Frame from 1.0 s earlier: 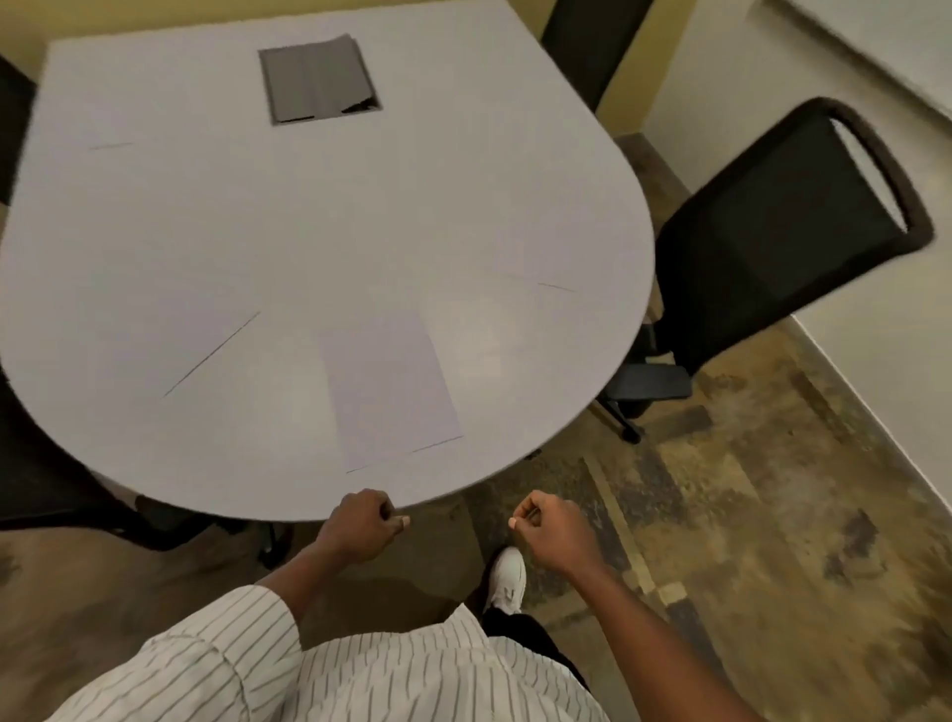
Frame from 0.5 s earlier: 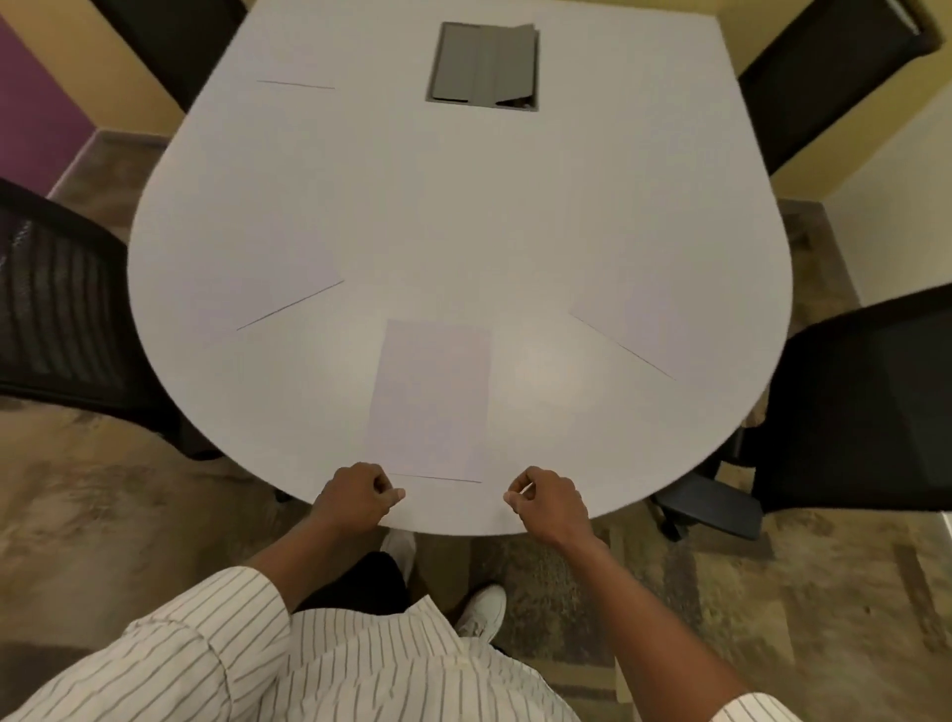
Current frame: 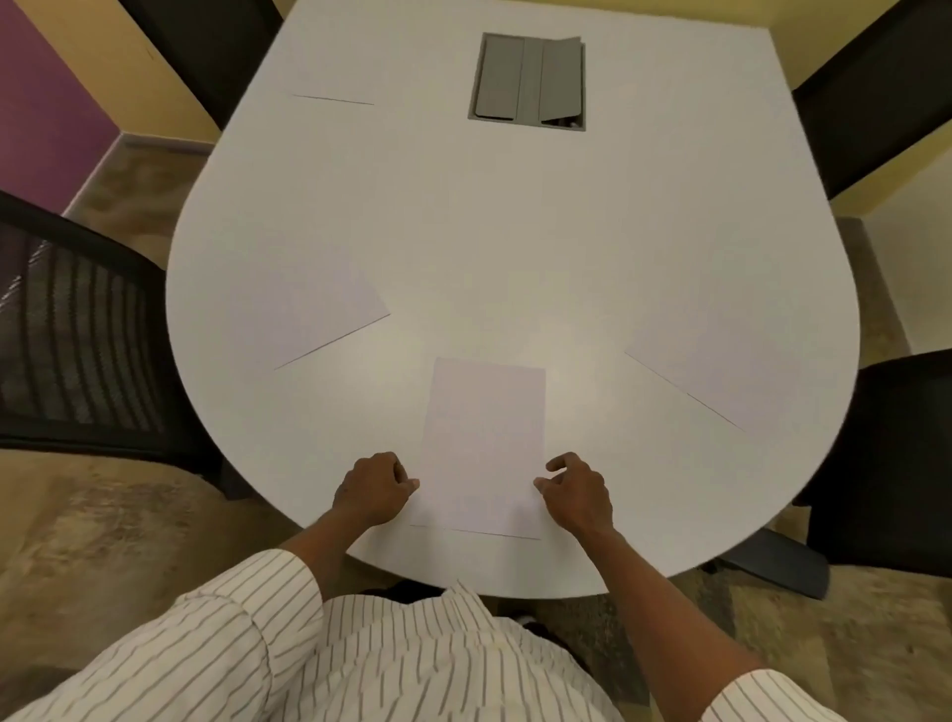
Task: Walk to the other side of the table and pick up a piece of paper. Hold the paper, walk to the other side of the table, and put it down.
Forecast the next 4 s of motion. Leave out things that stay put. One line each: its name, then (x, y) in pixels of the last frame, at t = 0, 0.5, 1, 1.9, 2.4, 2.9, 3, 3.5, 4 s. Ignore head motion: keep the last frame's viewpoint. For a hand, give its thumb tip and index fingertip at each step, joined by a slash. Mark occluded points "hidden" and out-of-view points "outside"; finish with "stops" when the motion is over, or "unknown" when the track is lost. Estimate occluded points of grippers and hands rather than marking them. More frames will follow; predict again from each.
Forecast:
white sheet of paper: (482, 445) (482, 444) (486, 450) (500, 461) (576, 500) (760, 671) outside outside outside
left hand: (416, 480)/(399, 484) (432, 454)/(403, 458) (442, 466)/(418, 470) (447, 485)/(445, 464) (526, 487)/(517, 491) (723, 643)/(703, 636) (770, 695)/(745, 674) outside outside
right hand: (537, 480)/(549, 469) (532, 476)/(556, 470) (528, 477)/(548, 474) (547, 486)/(562, 483) (616, 553)/(623, 555) outside outside outside outside

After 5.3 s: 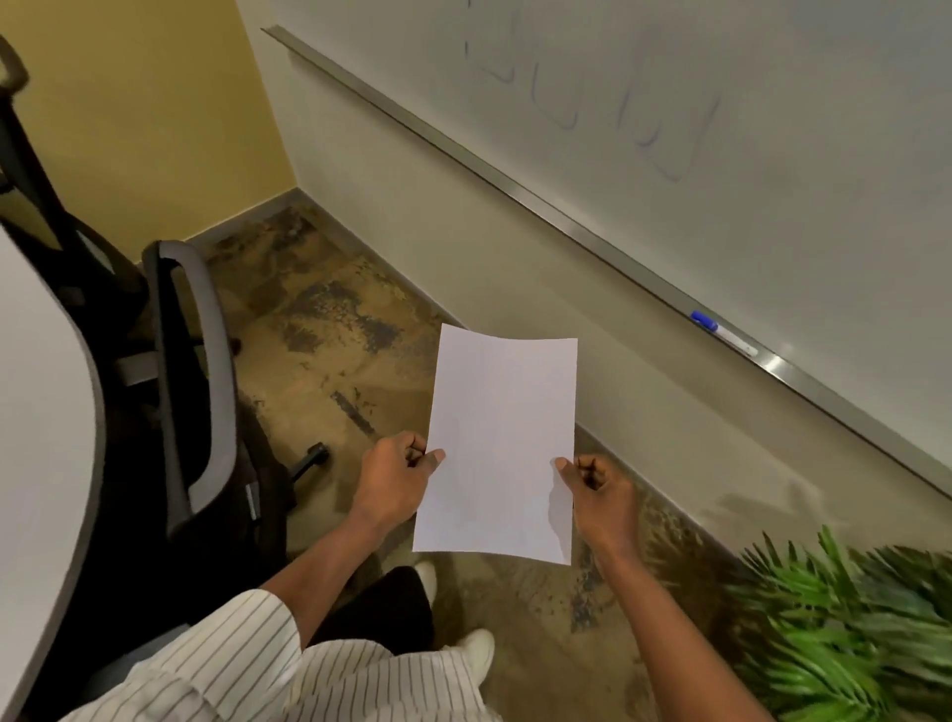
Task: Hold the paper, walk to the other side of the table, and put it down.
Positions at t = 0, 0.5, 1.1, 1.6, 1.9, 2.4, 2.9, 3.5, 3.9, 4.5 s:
white sheet of paper: (501, 445) (474, 328) (422, 224) (369, 174) (323, 167) (197, 138) (72, 170) outside outside outside
left hand: (439, 450)/(424, 469) (427, 342)/(422, 354) (382, 239)/(380, 250) (340, 194)/(342, 205) (296, 187)/(299, 200) (172, 168)/(178, 176) (70, 206)/(83, 207) outside outside outside
right hand: (562, 460)/(563, 473) (524, 333)/(529, 341) (468, 218)/(472, 224) (405, 162)/(411, 167) (354, 150)/(361, 154) (227, 115)/(235, 120) (90, 139)/(99, 143) outside outside outside

